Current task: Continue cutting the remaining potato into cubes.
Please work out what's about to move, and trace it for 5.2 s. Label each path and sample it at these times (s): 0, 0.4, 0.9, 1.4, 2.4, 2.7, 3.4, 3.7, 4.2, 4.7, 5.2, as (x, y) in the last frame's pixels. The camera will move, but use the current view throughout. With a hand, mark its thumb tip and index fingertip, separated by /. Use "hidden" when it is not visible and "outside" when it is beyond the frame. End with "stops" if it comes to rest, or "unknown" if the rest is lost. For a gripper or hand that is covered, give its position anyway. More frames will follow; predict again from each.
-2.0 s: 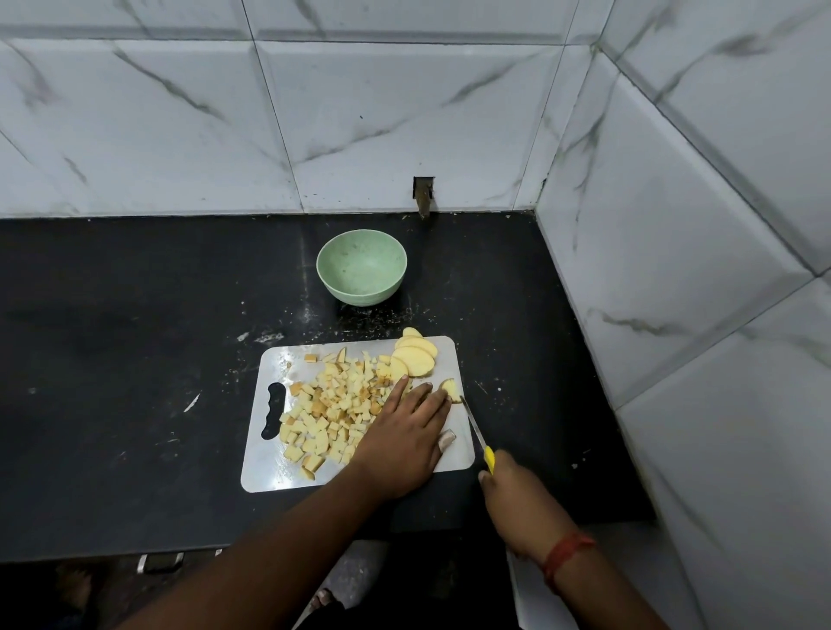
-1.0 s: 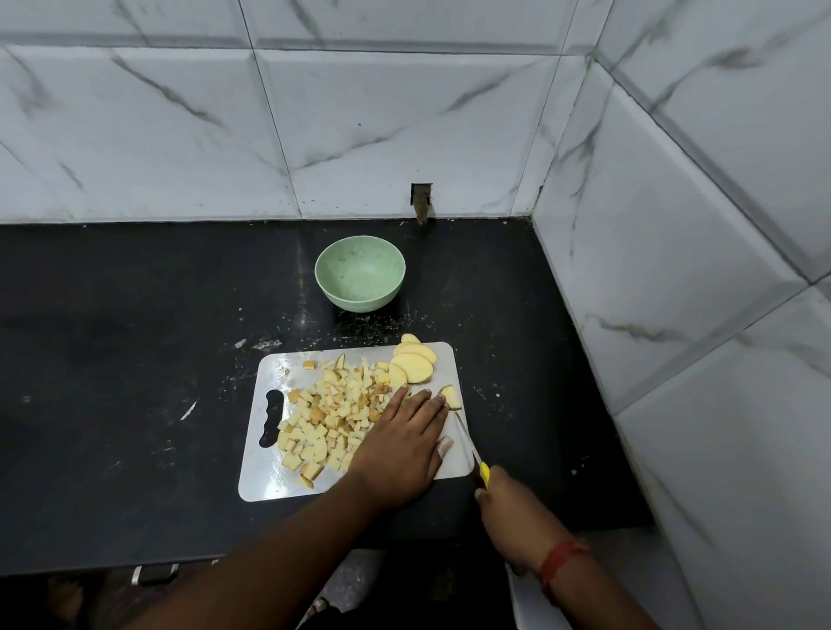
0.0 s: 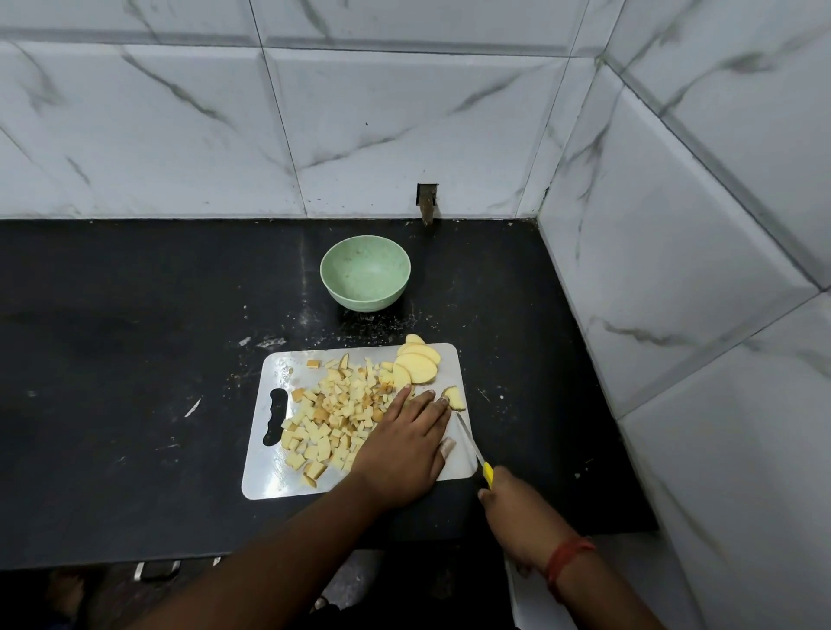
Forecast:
yellow-handled knife: (482, 460) (478, 382) (452, 401) (466, 391) (470, 417) (465, 423) (472, 444) (460, 435) (485, 454) (492, 431) (472, 414)
small potato half-slice: (453, 397) (454, 398) (443, 405) (449, 403) (450, 404) (451, 403) (451, 404) (450, 405) (451, 405) (437, 406) (424, 406)
left hand: (449, 439)/(445, 406) (453, 435)/(437, 400) (429, 421)/(445, 387) (441, 439)/(440, 417) (436, 438)/(438, 412) (434, 438)/(436, 414) (431, 441)/(443, 400) (431, 440)/(440, 402) (435, 437)/(442, 399) (451, 442)/(434, 409) (414, 409)/(408, 384)
right hand: (479, 485)/(488, 492) (479, 407)/(474, 396) (448, 422)/(444, 411) (468, 417)/(461, 395) (468, 436)/(474, 435) (471, 450)/(473, 436) (477, 479)/(476, 470) (461, 443)/(458, 454) (485, 477)/(488, 477) (487, 455)/(491, 458) (466, 434)/(469, 436)

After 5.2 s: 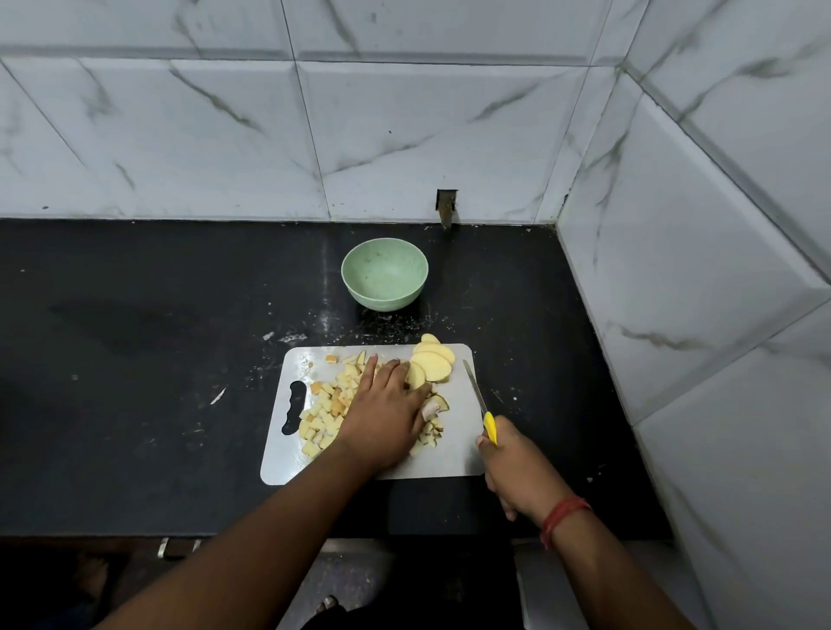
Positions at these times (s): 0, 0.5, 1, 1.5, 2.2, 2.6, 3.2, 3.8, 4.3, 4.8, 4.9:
yellow-handled knife: (484, 412) (493, 404) (510, 410) (493, 425) (483, 428) (488, 448) (481, 424) (489, 449) (504, 421) (468, 380) (465, 379)
potato half-slice: (415, 374) (431, 384) (447, 395) (463, 406) stops
left hand: (428, 406)/(422, 383) (455, 400)/(448, 374) (476, 436)/(467, 405) (467, 456)/(459, 415) (465, 449)/(461, 415) (464, 447)/(460, 413) (461, 449)/(459, 415) (462, 447)/(459, 414) (464, 443)/(455, 410) (468, 442)/(459, 414) (469, 443)/(460, 416)
right hand: (478, 431)/(480, 433) (484, 425)/(487, 431) (500, 432)/(499, 441) (490, 443)/(494, 447) (489, 453)/(489, 449) (493, 483)/(494, 474) (486, 446)/(488, 444) (489, 476)/(497, 476) (501, 445)/(504, 450) (474, 408)/(472, 403) (476, 407)/(471, 404)

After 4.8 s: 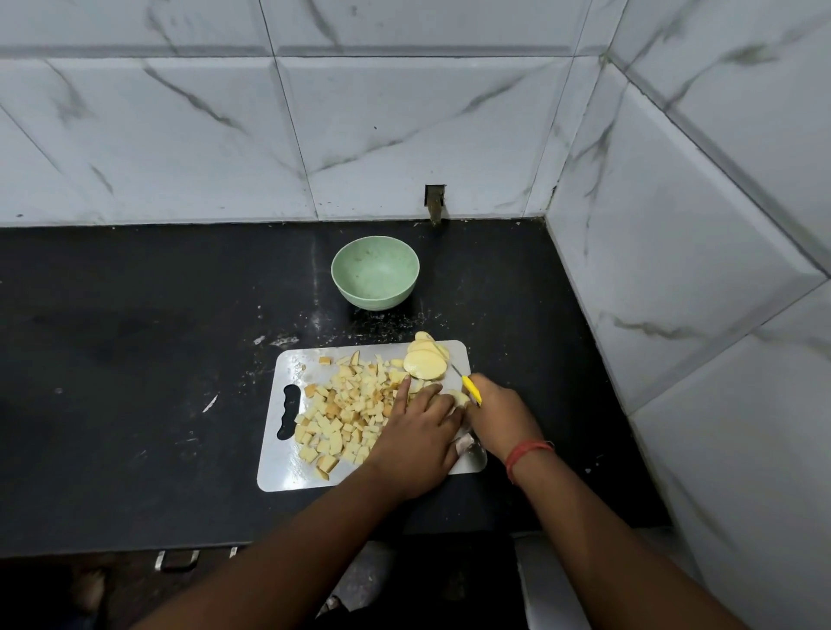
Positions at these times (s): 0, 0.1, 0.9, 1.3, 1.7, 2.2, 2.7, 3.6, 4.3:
yellow-handled knife: (464, 377) (460, 376) (460, 373) (467, 370) (461, 375) (484, 403) (479, 421) (482, 437) (479, 452)
left hand: (466, 438)/(455, 411) (467, 439)/(457, 413) (474, 436)/(458, 408) (476, 434)/(457, 411) (471, 437)/(458, 407) (466, 435)/(457, 400) (464, 433)/(456, 396) stops
right hand: (470, 404)/(468, 399) (472, 404)/(467, 401) (480, 396)/(477, 406) (480, 391)/(470, 394) (481, 395)/(472, 400) (488, 426)/(489, 422) (489, 457)/(489, 444) (493, 475)/(492, 461) (479, 501)/(478, 486)

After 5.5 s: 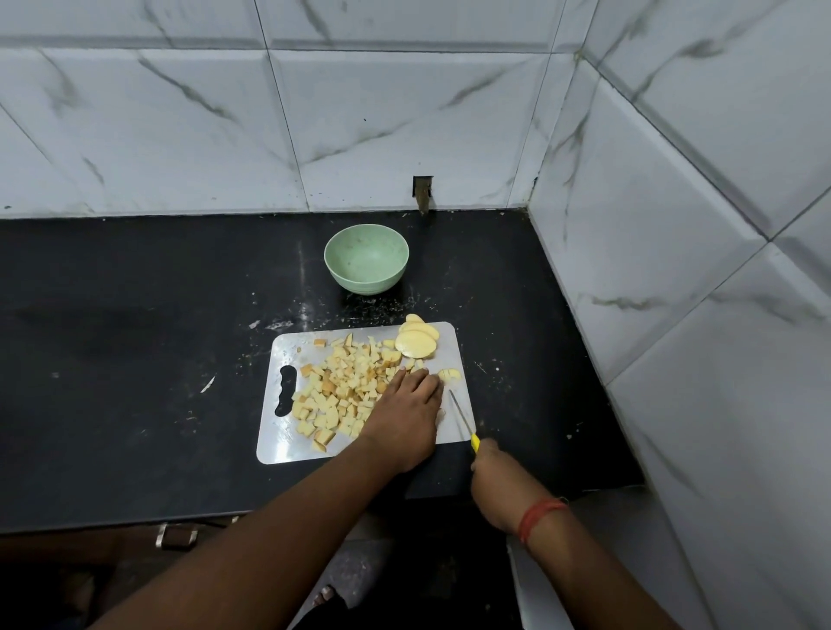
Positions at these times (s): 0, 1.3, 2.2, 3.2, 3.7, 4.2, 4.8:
yellow-handled knife: (471, 434) (471, 367) (480, 357) (396, 339) (461, 344) (451, 340) (471, 326)
oval potato slice: (415, 344) (415, 344) (410, 339) (329, 355) (431, 365) (433, 368) (439, 354)
left hand: (441, 405)/(440, 373) (411, 382)/(394, 362) (412, 354)/(411, 340) (315, 344)/(309, 331) (420, 356)/(422, 344) (421, 357)/(421, 359) (439, 355)/(433, 338)
right hand: (479, 467)/(479, 458) (471, 388)/(475, 399) (475, 379)/(471, 385) (392, 360)/(398, 332) (446, 365)/(439, 361) (444, 385)/(440, 365) (450, 357)/(451, 343)

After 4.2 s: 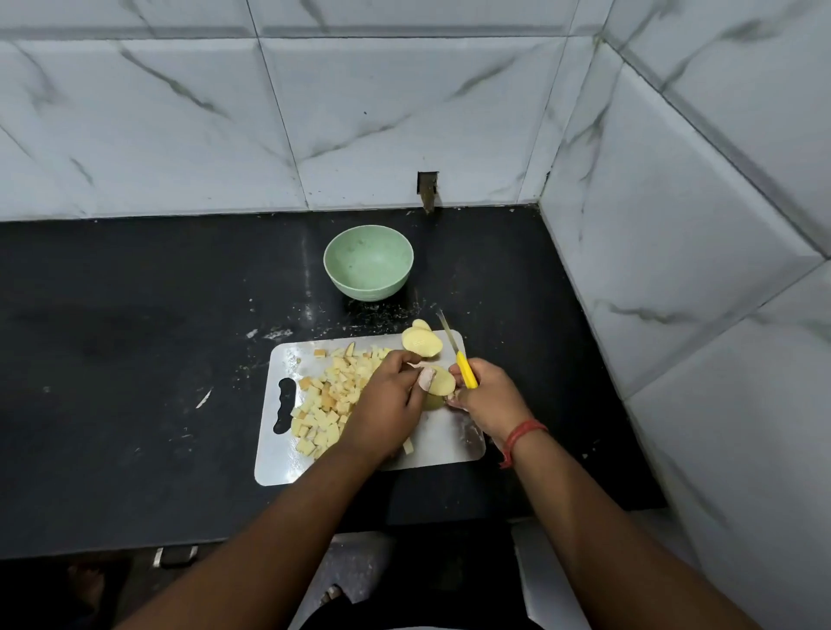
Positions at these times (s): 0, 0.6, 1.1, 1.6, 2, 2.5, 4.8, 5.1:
yellow-handled knife: (458, 352) (480, 337) (465, 335) (480, 339) (470, 366) (462, 388) (476, 444) (487, 453)
left hand: (427, 372)/(427, 373) (446, 371)/(439, 351) (435, 426)/(420, 388) (449, 433)/(437, 395) (452, 434)/(438, 394) (448, 433)/(440, 390) (442, 424)/(443, 388) (444, 425)/(443, 389)
right hand: (452, 400)/(447, 379) (458, 369)/(459, 355) (469, 368)/(460, 354) (475, 370)/(470, 358) (479, 391)/(475, 387) (466, 425)/(477, 406) (500, 464)/(488, 453) (499, 489)/(502, 496)

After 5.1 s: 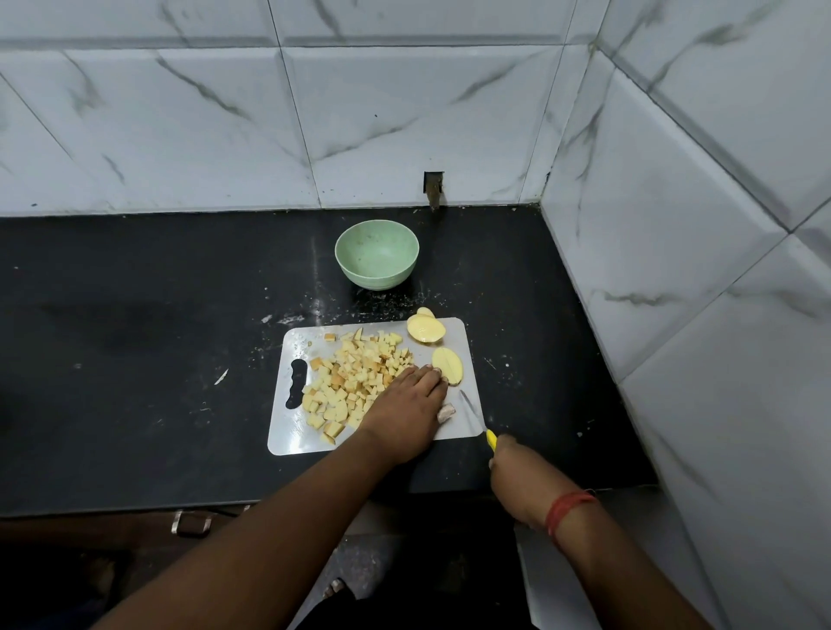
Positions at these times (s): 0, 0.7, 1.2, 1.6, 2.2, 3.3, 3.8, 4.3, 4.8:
yellow-handled knife: (486, 429) (456, 378) (467, 406) (477, 426) (456, 382) (452, 380) (464, 398) (477, 415) (483, 413)
right hand: (497, 461)/(500, 470) (461, 407)/(464, 402) (481, 439)/(486, 423) (489, 458)/(490, 447) (478, 437)/(477, 408) (472, 413)/(469, 399) (476, 426)/(475, 424) (490, 442)/(488, 437) (494, 435)/(498, 438)

